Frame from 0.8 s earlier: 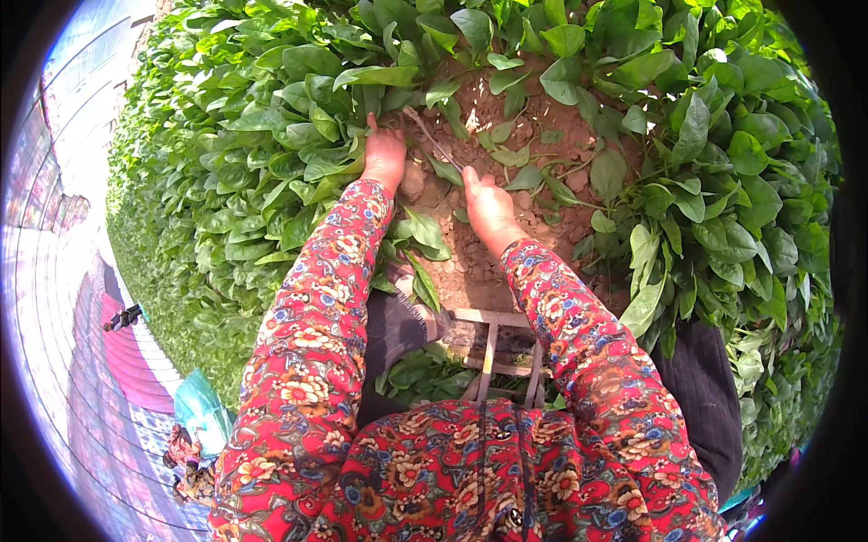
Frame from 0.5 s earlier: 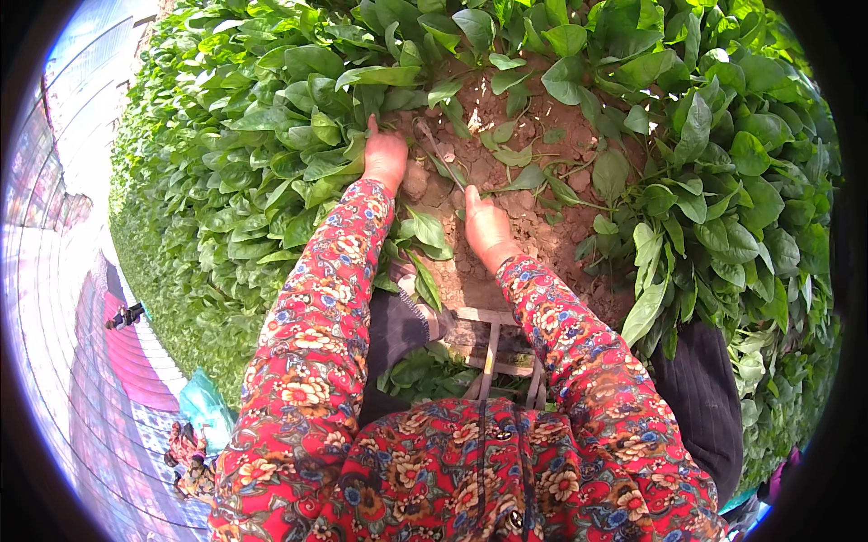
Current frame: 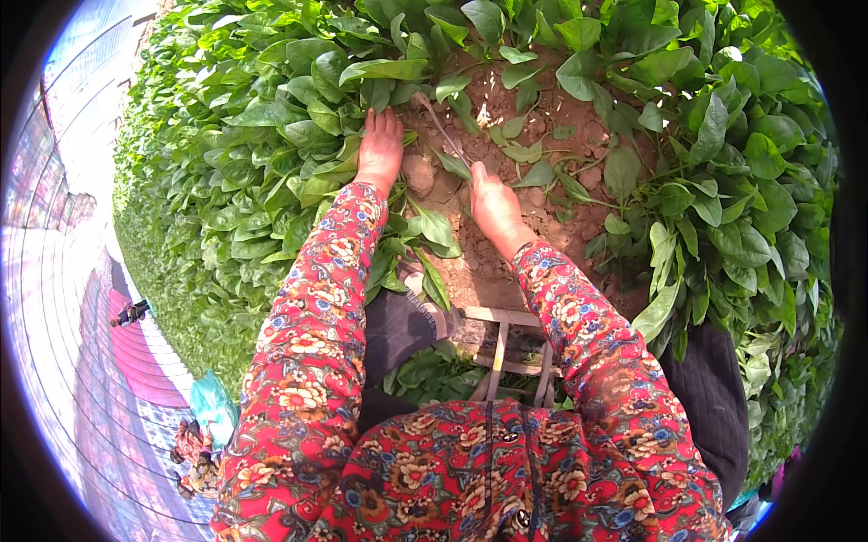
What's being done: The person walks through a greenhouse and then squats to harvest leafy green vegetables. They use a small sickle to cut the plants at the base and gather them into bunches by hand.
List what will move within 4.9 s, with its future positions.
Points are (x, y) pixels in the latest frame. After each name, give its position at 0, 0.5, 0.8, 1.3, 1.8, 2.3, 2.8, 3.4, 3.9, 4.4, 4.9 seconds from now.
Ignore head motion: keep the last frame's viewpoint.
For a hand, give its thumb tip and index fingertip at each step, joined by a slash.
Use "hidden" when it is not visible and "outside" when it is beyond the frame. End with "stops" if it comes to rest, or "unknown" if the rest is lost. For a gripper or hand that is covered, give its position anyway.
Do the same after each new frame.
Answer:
small sickle: (449, 140) (416, 120) (421, 139) (439, 158) (417, 139) (429, 158) (410, 130) (406, 139) (406, 136) (423, 152) (538, 183)
left hand: (389, 135)/(388, 119) (373, 137)/(370, 125) (374, 139)/(373, 129) (372, 151)/(372, 134) (375, 154)/(374, 136) (365, 146)/(358, 113) (365, 148)/(364, 133) (367, 147)/(367, 138) (367, 152)/(367, 143) (361, 147)/(360, 130) (372, 159)/(365, 115)
right hand: (477, 185)/(478, 173) (445, 158)/(443, 146) (446, 171)/(445, 161) (460, 199)/(463, 186) (444, 174)/(445, 165) (455, 198)/(455, 185) (436, 165)/(433, 149) (432, 170)/(430, 159) (437, 167)/(436, 156) (445, 185)/(446, 171) (534, 229)/(545, 218)

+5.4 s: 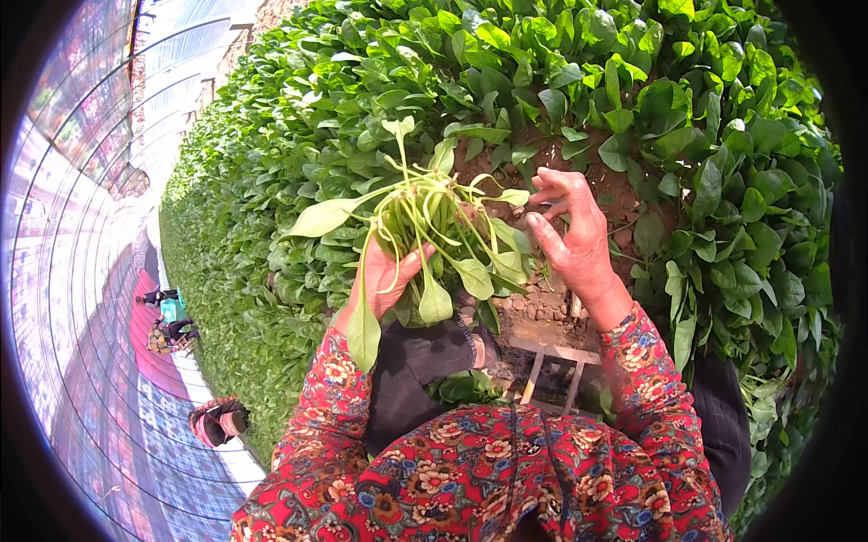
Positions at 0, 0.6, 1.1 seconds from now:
bunch of spinach: (423, 233) (437, 227) (446, 237)
left hand: (431, 248)/(419, 203) (446, 241)/(432, 196) (470, 260)/(467, 216)
right hand: (529, 222)/(542, 179) (499, 230)/(503, 201) (501, 201)/(506, 204)

